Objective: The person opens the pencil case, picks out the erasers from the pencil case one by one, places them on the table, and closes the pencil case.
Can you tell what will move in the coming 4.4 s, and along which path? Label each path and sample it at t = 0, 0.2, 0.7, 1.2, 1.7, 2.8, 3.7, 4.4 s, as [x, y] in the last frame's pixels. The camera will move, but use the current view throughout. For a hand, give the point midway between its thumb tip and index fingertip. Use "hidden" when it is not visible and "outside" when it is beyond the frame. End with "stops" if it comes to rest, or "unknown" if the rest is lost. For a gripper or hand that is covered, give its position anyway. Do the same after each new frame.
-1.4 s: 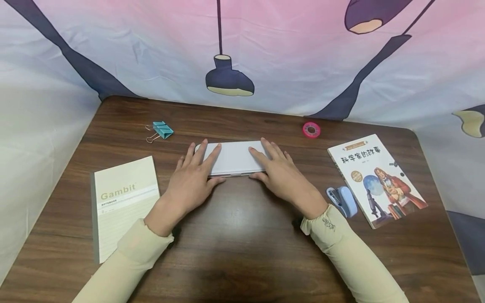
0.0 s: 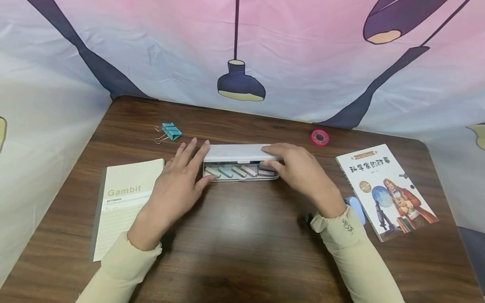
white pencil case: [239, 162] [240, 162] [241, 156] [240, 153] [240, 151] stops
right hand: [258, 156] [261, 149] [267, 130] [266, 120] [264, 117] [269, 132] [266, 146] [270, 152]

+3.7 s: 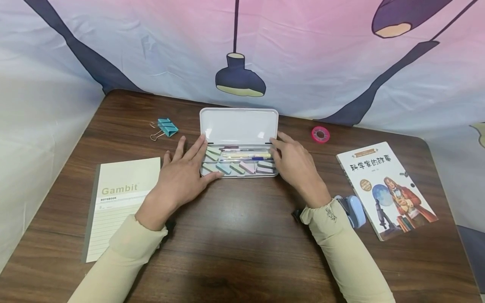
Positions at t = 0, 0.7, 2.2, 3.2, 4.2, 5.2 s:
pale gray-green eraser: [265, 164] [265, 164] [265, 164] [281, 157] [293, 159] [292, 163]
right hand: [266, 143] [269, 150] [266, 165] [280, 160] [292, 161] [291, 166]

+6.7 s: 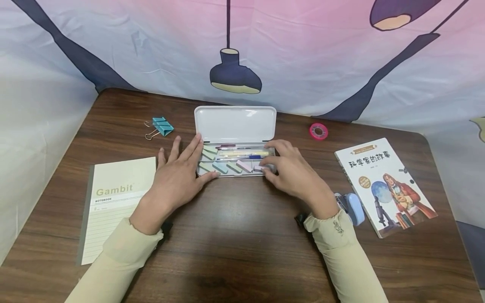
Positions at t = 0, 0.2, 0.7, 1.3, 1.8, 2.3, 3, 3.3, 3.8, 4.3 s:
lilac eraser: [261, 167] [261, 168] [260, 167] [261, 167] [262, 165] [303, 155] [313, 164] stops
right hand: [258, 168] [256, 167] [257, 167] [258, 168] [260, 165] [300, 158] [309, 168] stops

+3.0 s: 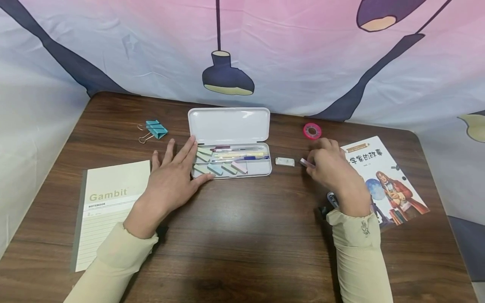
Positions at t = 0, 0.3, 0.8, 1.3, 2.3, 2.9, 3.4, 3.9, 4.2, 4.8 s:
pink eraser: [239, 167] [239, 167] [239, 167] [239, 167] [239, 167] [239, 167] [242, 165] [270, 161] [282, 163] [286, 171]
right hand: [303, 168] [303, 165] [301, 167] [301, 167] [239, 169] [235, 171] [240, 168] [268, 164] [282, 166] [285, 173]

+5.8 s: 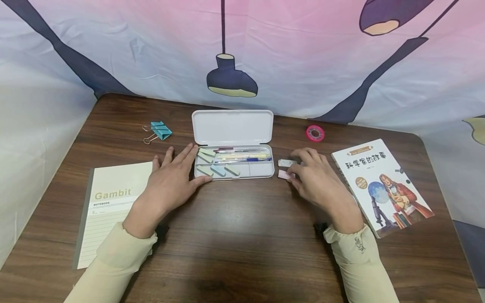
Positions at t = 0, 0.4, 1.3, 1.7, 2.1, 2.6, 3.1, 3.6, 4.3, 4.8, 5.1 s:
green eraser: [232, 170] [232, 170] [232, 170] [232, 170] [232, 170] [232, 170] [231, 169] [233, 167] [282, 165] [304, 172] [305, 174]
right hand: [283, 176] [283, 177] [270, 175] [248, 171] [233, 171] [229, 170] [228, 172] [231, 170] [281, 167] [302, 174] [303, 178]

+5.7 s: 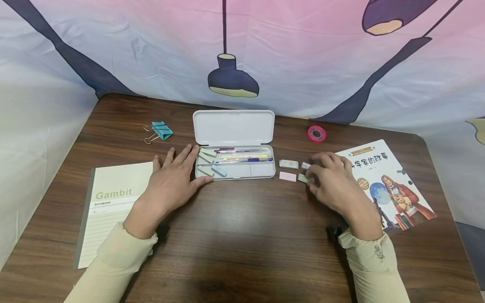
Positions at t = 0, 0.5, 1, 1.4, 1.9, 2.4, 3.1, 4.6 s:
light blue eraser: [219, 171] [219, 171] [219, 171] [219, 171] [219, 171] [219, 171] [220, 169] [286, 185]
right hand: [303, 182] [303, 183] [289, 172] [254, 165] [224, 168] [214, 172] [214, 172] [282, 188]

